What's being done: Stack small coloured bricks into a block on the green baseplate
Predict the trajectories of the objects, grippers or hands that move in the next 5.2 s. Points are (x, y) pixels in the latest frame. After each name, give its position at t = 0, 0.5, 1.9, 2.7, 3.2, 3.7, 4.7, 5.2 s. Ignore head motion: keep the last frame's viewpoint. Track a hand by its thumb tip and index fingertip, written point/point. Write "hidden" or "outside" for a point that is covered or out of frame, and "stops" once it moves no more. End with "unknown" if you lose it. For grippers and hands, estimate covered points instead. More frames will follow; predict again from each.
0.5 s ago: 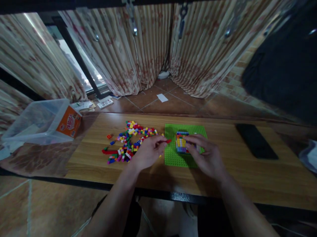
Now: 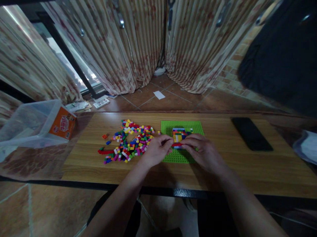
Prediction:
left hand: (174, 141)/(174, 144) (176, 142)/(175, 143) (177, 139)/(175, 139) (176, 139)/(174, 138) (175, 137)/(174, 140) (150, 120)/(152, 124) (104, 143)/(108, 138) (104, 155)/(108, 152)
right hand: (182, 145)/(178, 145) (184, 144)/(184, 147) (186, 136)/(190, 128) (183, 137)/(189, 129) (189, 134)/(189, 129) (195, 135)/(192, 129) (155, 154)/(154, 150) (153, 152)/(151, 149)

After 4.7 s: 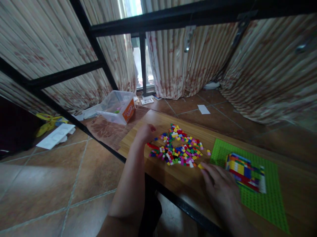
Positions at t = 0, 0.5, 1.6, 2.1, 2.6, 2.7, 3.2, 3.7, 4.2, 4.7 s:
long yellow brick: (200, 166) (196, 162) (197, 163) (197, 165) (244, 173) (258, 175) (261, 177) (258, 181) (257, 181) (260, 183)
long red brick: (154, 147) (154, 147) hidden (161, 141) stops
left hand: (153, 136)/(156, 133) (150, 146)/(153, 145) (163, 139)/(163, 141) (198, 152)/(201, 155) (219, 162)/(223, 164) (221, 164)/(225, 165) (229, 169)/(233, 157) (228, 173)/(236, 160) (225, 173)/(234, 159) (225, 173)/(234, 159)
right hand: (203, 171)/(200, 165) (199, 167)/(195, 162) (205, 168)/(199, 165) (200, 165)/(197, 167) (253, 179)/(247, 177) (268, 182)/(262, 180) (267, 182)/(261, 178) (257, 180)/(252, 177) (257, 179)/(252, 178) (256, 177)/(255, 178)

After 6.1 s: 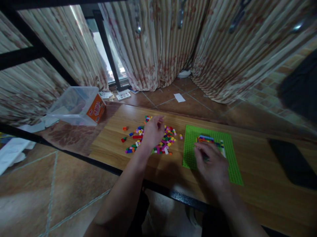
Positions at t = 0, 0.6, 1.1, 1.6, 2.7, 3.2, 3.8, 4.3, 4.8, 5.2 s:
small pink brick: hidden hidden (207, 146) (215, 152) (221, 152) hidden hidden hidden hidden hidden
left hand: (161, 124)/(165, 117) (157, 127)/(161, 126) (161, 129)/(166, 127) (162, 130)/(165, 131) (161, 130)/(165, 129) (162, 131)/(165, 130) (162, 131)/(166, 130) (161, 129)/(164, 127) (158, 132)/(162, 134) (157, 139)/(163, 140)
right hand: (196, 149)/(193, 146) (165, 148)/(162, 145) (207, 149)/(205, 147) (216, 153)/(215, 152) (224, 154)/(221, 153) (217, 149)/(218, 148) (216, 148)/(217, 146) (222, 147)/(217, 148) (228, 148)/(224, 149) (226, 148)/(223, 148)

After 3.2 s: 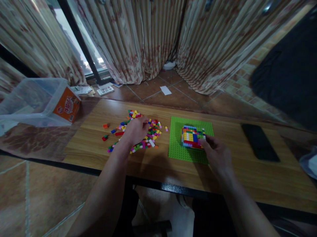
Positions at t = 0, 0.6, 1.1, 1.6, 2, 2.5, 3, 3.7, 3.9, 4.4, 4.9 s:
magenta brick: hidden hidden hidden hidden hidden hidden (167, 131) (188, 145) (191, 144) (202, 140) (200, 140)
left hand: (147, 125)/(151, 125) (147, 125)/(151, 124) (146, 123)/(149, 121) (142, 127)/(147, 128) (142, 134)/(148, 135) (147, 136)/(152, 139) (167, 131)/(169, 134) (191, 143)/(188, 137) (190, 143)/(188, 136) (180, 138)/(180, 135) (179, 138)/(180, 137)
right hand: (200, 137)/(201, 136) (199, 137)/(199, 136) (204, 136)/(200, 137) (209, 136)/(205, 137) (207, 136)/(205, 136) (205, 137)/(204, 136) (207, 136)/(203, 134) (187, 150)/(185, 142) (193, 148)/(191, 143) (202, 143)/(200, 140) (201, 143)/(201, 138)

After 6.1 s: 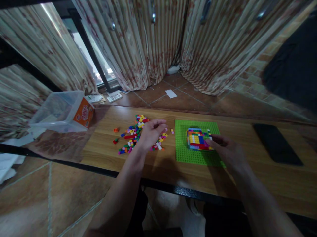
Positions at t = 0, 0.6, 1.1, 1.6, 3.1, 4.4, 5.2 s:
white brick: (158, 146) (158, 146) (160, 144) (179, 140) (193, 146) stops
left hand: (167, 126)/(167, 124) (153, 121)/(154, 119) (157, 123)/(157, 122) (178, 142)/(178, 141) (191, 144)/(191, 144) (142, 128)/(146, 123) (186, 141)/(188, 140)
right hand: (205, 139)/(208, 137) (160, 150)/(161, 147) (163, 145)/(161, 147) (182, 142)/(180, 142) (196, 146)/(195, 150) (198, 147)/(198, 147) (215, 138)/(213, 137)

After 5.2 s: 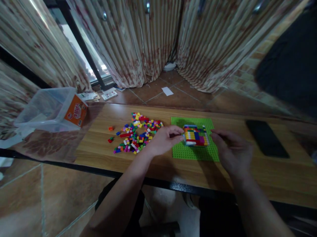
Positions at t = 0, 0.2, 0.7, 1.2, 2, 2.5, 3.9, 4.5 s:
small pale brick: (183, 134) (195, 140) (201, 142) (198, 143) (196, 143) (197, 143) (197, 143) hidden
left hand: (183, 138)/(184, 137) (193, 145)/(192, 141) (191, 141)/(190, 141) (184, 140)/(186, 139) (184, 141)/(186, 140) (154, 127)/(160, 127) (159, 136)/(156, 139) (176, 148)/(174, 153)
right hand: (211, 134)/(209, 133) (200, 144)/(197, 139) (203, 143)/(200, 142) (200, 143)/(199, 143) (197, 142)/(198, 143) (205, 137)/(205, 137) (204, 137)/(203, 137) (194, 148)/(190, 143)

